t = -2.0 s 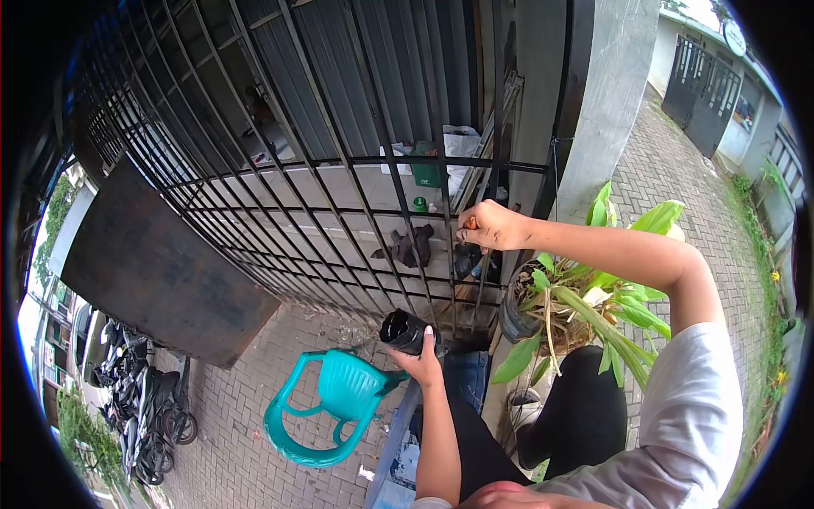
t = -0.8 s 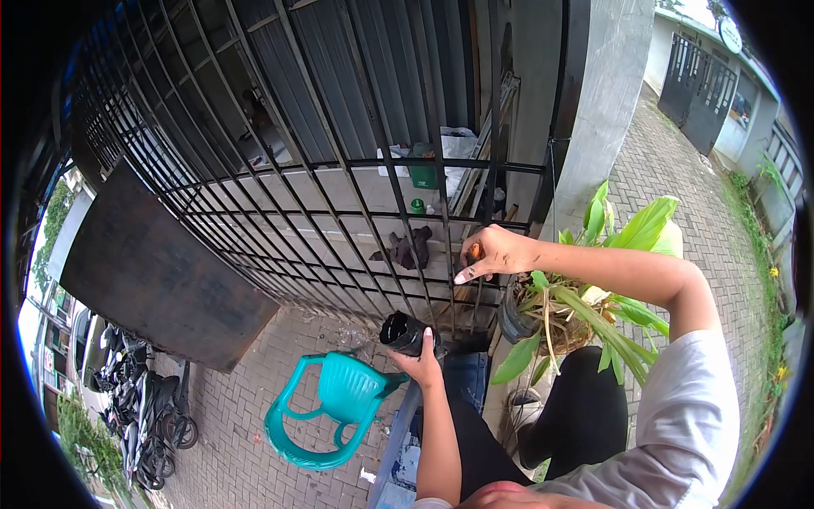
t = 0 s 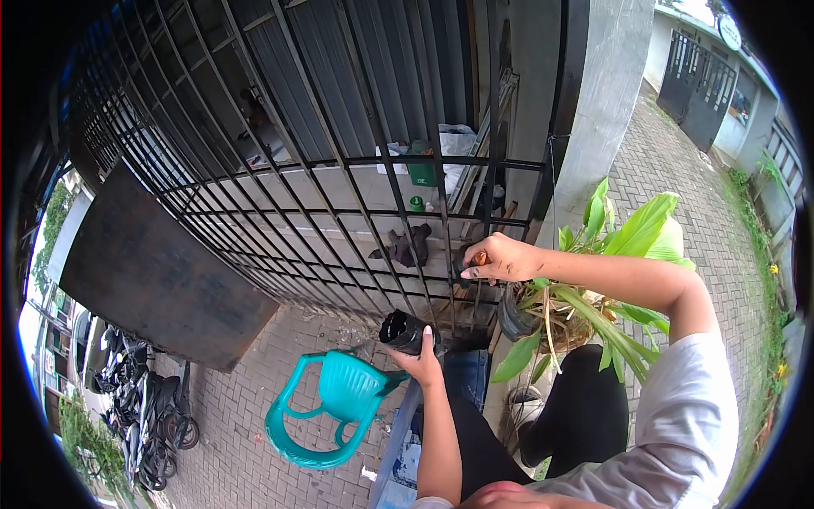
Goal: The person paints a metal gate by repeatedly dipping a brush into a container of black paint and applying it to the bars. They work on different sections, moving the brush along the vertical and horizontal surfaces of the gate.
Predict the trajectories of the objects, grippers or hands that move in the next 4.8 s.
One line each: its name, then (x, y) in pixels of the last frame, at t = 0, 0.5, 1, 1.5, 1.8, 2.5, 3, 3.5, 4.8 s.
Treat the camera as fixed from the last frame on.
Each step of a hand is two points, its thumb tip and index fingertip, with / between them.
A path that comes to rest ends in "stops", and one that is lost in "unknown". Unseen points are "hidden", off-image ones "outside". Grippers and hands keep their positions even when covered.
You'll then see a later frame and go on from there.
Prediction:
paintbrush with orange handle: (472, 261) (469, 263) (475, 264) (475, 265) (476, 265) (472, 268) (470, 209) (484, 203) (449, 232)
right hand: (464, 277)/(474, 272) (461, 277)/(470, 272) (466, 280)/(476, 274) (467, 280)/(474, 272) (468, 281)/(475, 273) (468, 284)/(463, 267) (472, 223)/(468, 209) (481, 221)/(478, 208) (454, 249)/(449, 240)

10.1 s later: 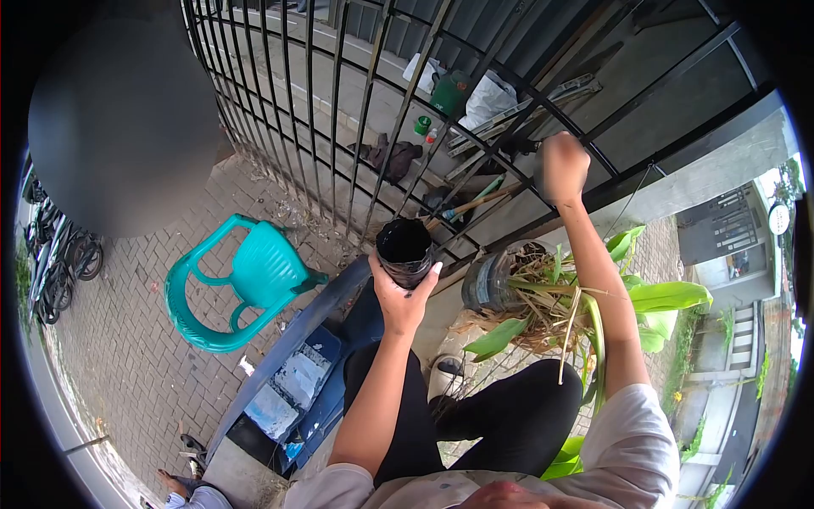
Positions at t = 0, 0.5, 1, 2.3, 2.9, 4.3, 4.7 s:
black paint container: (404, 251) (405, 251) (392, 260) stops
paintbrush with orange handle: (524, 146) (497, 127) (372, 68) (465, 168) (453, 163) (454, 163) (451, 169)
left hand: (437, 267)/(397, 244) (437, 266)/(398, 243) (433, 268)/(392, 243) (420, 267)/(382, 240) stops
right hand: (546, 141)/(546, 146) (489, 134)/(495, 138) (335, 84)/(367, 101) (472, 169)/(466, 166) (450, 164)/(455, 158) (452, 162)/(456, 157) (449, 166)/(450, 163)

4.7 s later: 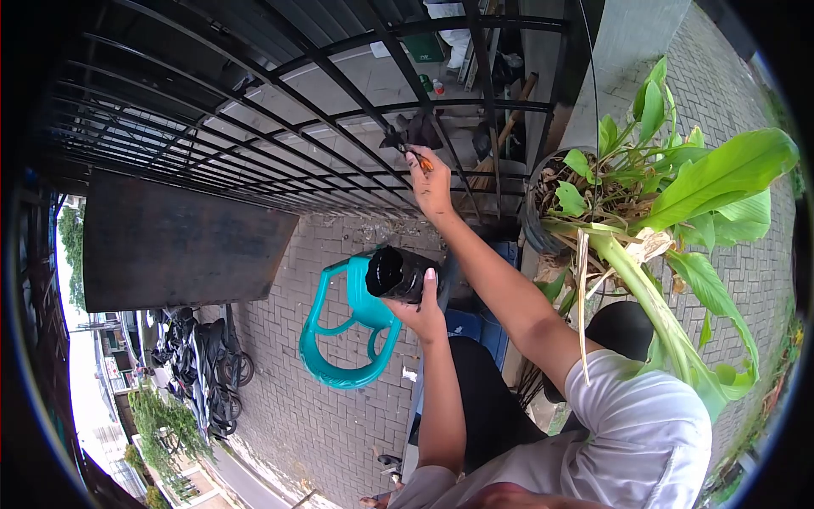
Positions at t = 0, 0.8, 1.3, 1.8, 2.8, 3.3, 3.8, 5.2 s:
black paint container: (401, 276) (400, 276) (398, 277) (393, 280) (392, 281) (392, 280) (394, 278) (417, 264)
paintbrush with orange handle: (411, 151) (415, 140) (403, 152) (390, 157) (402, 166) (401, 166) (407, 161) (428, 259)
left hand: (428, 272)/(385, 266) (427, 272)/(385, 268) (426, 272)/(382, 268) (420, 277)/(377, 275) (420, 276)/(379, 274) (421, 276)/(379, 274) (424, 275)/(379, 272) (451, 270)/(401, 258)
right hand: (406, 152)/(408, 145) (412, 143)/(412, 139) (403, 154)/(404, 146) (389, 166)/(387, 158) (401, 175)/(399, 169) (403, 172)/(401, 166) (405, 166)/(406, 160) (421, 266)/(424, 251)

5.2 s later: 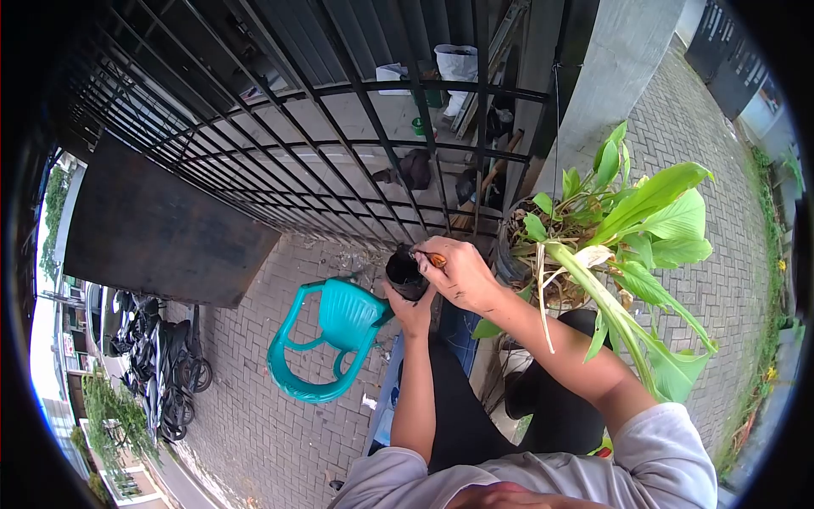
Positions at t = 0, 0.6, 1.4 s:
right hand: (420, 260)/(421, 251) (428, 239)/(427, 235) (420, 259)/(421, 235)

